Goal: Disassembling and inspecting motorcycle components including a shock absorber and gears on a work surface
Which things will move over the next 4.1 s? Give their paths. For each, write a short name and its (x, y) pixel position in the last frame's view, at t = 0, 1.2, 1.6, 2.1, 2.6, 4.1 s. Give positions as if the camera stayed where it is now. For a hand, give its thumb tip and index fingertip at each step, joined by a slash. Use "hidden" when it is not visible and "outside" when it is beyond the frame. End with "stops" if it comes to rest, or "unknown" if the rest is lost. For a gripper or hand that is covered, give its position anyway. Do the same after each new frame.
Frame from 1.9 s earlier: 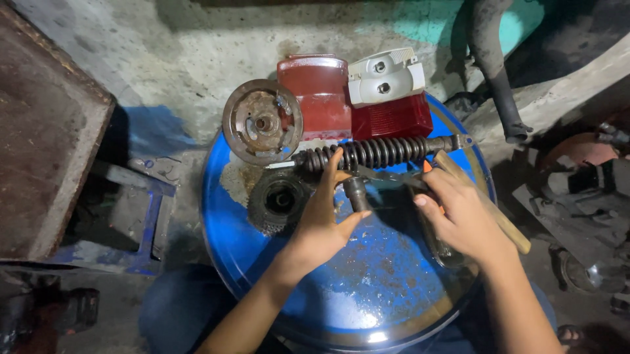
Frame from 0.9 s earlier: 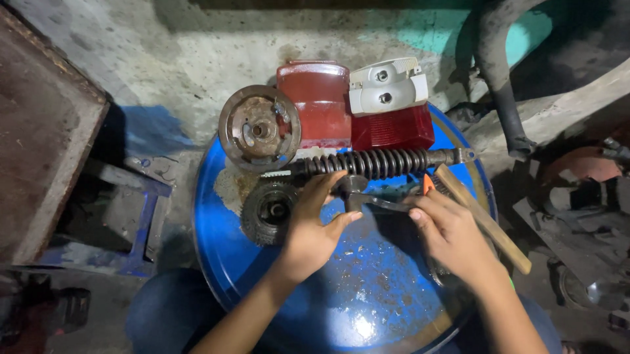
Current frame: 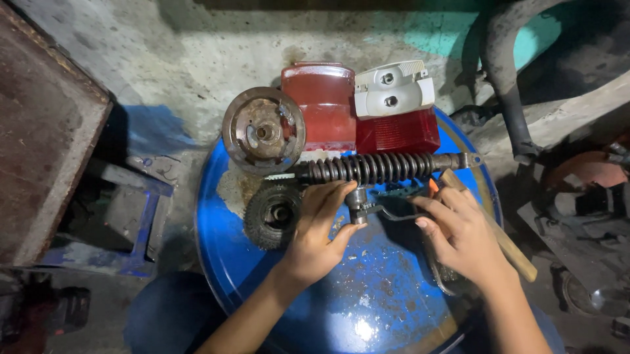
dark metal lever arm with cylindrical hub: (378, 209) (375, 212) (378, 219) (388, 221) (383, 209) (375, 199)
left hand: (367, 221)/(356, 184) (361, 223)/(351, 195) (366, 226)/(358, 198) (369, 240)/(370, 205) (367, 236)/(359, 191) (357, 226)/(349, 181)
right hand: (417, 220)/(411, 201) (426, 218)/(411, 205) (432, 223)/(410, 209) (424, 221)/(418, 209) (433, 212)/(428, 207) (426, 206)/(420, 200)

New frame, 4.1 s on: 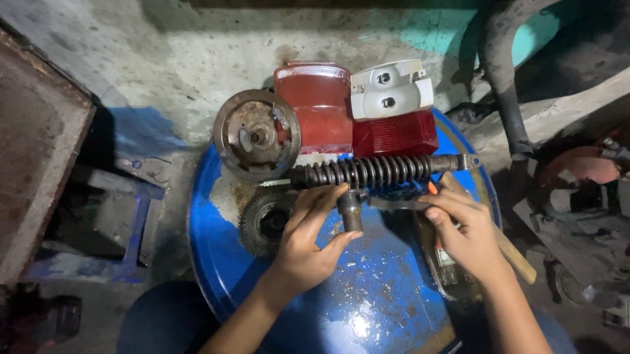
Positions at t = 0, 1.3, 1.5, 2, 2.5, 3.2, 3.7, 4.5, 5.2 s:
dark metal lever arm with cylindrical hub: (372, 205) (364, 215) (366, 218) (364, 210) (368, 218) (365, 208) (366, 211) (370, 217) (380, 226)
left hand: (354, 233)/(345, 188) (353, 232)/(341, 190) (353, 235)/(341, 191) (348, 231)/(333, 188) (355, 238)/(344, 189) (346, 231)/(336, 186) (347, 234)/(335, 189) (354, 237)/(348, 193) (362, 242)/(357, 197)
right hand: (425, 210)/(418, 203) (398, 221)/(395, 208) (403, 219)/(404, 206) (414, 212)/(417, 199) (405, 218)/(403, 209) (406, 213)/(402, 205) (411, 217)/(409, 206) (410, 228)/(407, 212) (419, 242)/(410, 222)

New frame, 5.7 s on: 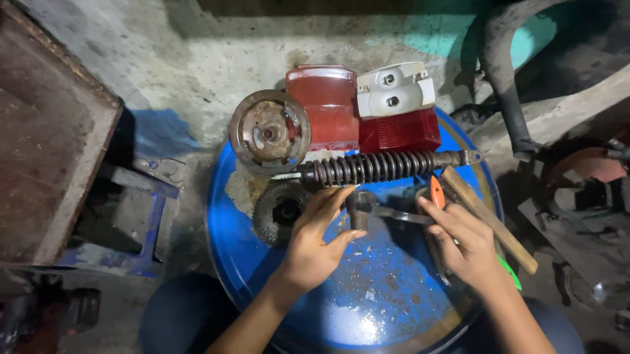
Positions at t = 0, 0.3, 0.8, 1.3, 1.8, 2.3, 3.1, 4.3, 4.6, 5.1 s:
dark metal lever arm with cylindrical hub: (380, 211) (371, 218) (376, 206) (382, 211) (375, 214) (380, 217) (386, 225) (381, 222) (379, 220) (375, 218)
left hand: (359, 233)/(354, 190) (352, 234)/(342, 193) (363, 218)/(348, 172) (364, 226)/(360, 181) (355, 225)/(345, 183) (361, 228)/(359, 190) (368, 241)/(374, 205) (370, 238)/(362, 197) (367, 237)/(360, 197) (365, 234)/(358, 197)
right hand: (431, 227)/(423, 202) (416, 225)/(404, 205) (420, 216)/(408, 197) (429, 227)/(421, 203) (430, 224)/(423, 214) (433, 227)/(426, 220) (428, 226)/(423, 220) (417, 231)/(413, 222) stops

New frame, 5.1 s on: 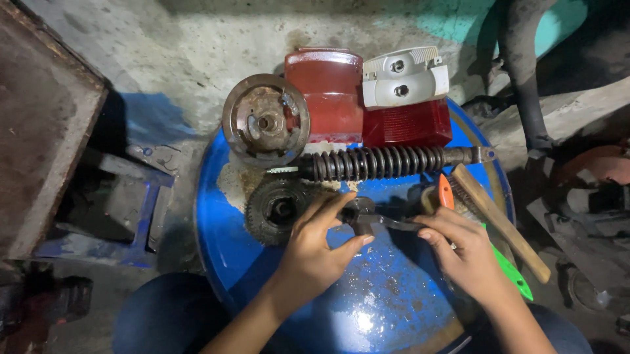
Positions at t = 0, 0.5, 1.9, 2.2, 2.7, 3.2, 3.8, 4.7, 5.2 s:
dark metal lever arm with cylindrical hub: (377, 219) (377, 220) (368, 194) (365, 195) (370, 201) (371, 202) (375, 211) (378, 212) (376, 221)
left hand: (365, 238)/(359, 197) (365, 240)/(356, 192) (355, 228)/(344, 183) (356, 225)/(346, 185) (357, 226)/(346, 186) (355, 225)/(344, 184) (363, 231)/(351, 189) (361, 233)/(353, 193) (365, 238)/(356, 196)
right hand: (420, 233)/(416, 224) (424, 239)/(420, 226) (422, 193)/(410, 191) (411, 207)/(401, 206) (423, 214)/(411, 210) (426, 214)/(413, 209) (428, 220)/(418, 210) (439, 216)/(429, 203) (429, 225)/(420, 209)

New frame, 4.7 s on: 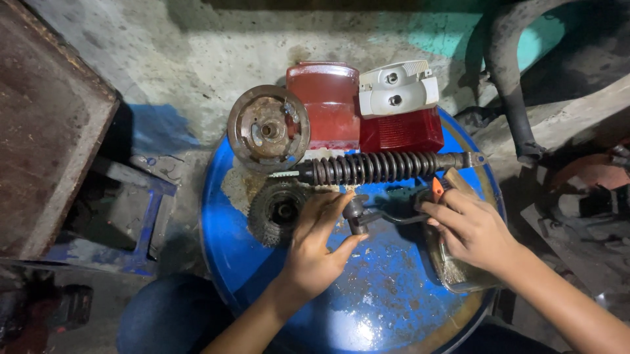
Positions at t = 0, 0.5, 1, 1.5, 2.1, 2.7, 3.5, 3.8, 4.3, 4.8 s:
dark metal lever arm with cylindrical hub: (377, 215) (375, 224) (375, 221) (370, 227) (372, 215) (371, 228) (368, 227) (368, 223) (367, 230) (379, 227)
left hand: (362, 235)/(353, 196) (365, 240)/(356, 199) (362, 237)/(353, 202) (360, 238)/(354, 206) (357, 234)/(347, 204) (358, 241)/(351, 211) (356, 237)/(350, 205) (352, 235)/(345, 205) (355, 243)/(348, 209) (362, 245)/(354, 210)
right hand: (434, 219)/(425, 206) (425, 228)/(417, 212) (426, 223)/(419, 208) (417, 230)/(411, 220) (427, 223)/(426, 222) (418, 232)/(411, 220) (409, 228)/(404, 219) (420, 222)/(410, 214) (416, 231)/(406, 221) (438, 226)/(430, 213)

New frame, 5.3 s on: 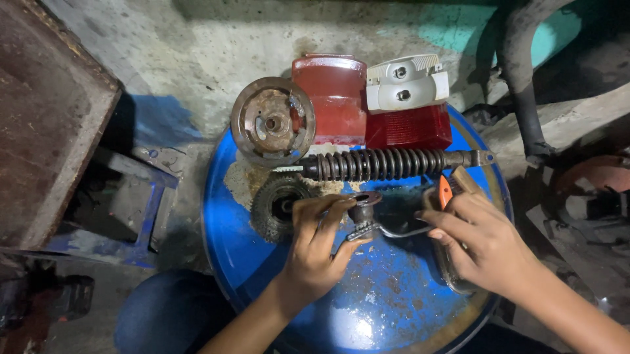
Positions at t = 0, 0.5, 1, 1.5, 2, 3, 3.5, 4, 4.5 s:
dark metal lever arm with cylindrical hub: (380, 225) (381, 216) (380, 219) (373, 224) (375, 222) (380, 221) (395, 215) (399, 206) (397, 205)
left hand: (366, 237)/(353, 203) (361, 232)/(351, 197) (361, 232)/(352, 199) (359, 233)/(353, 200) (364, 235)/(353, 200) (353, 234)/(352, 202) (361, 224)/(362, 189) (374, 222)/(369, 188) (367, 225)/(361, 192)
right hand: (433, 231)/(425, 216) (444, 223)/(433, 207) (440, 225)/(432, 209) (426, 233)/(415, 213) (432, 230)/(424, 214) (443, 226)/(435, 207) (453, 231)/(464, 208) (449, 209)/(461, 186) (452, 212)/(460, 186)

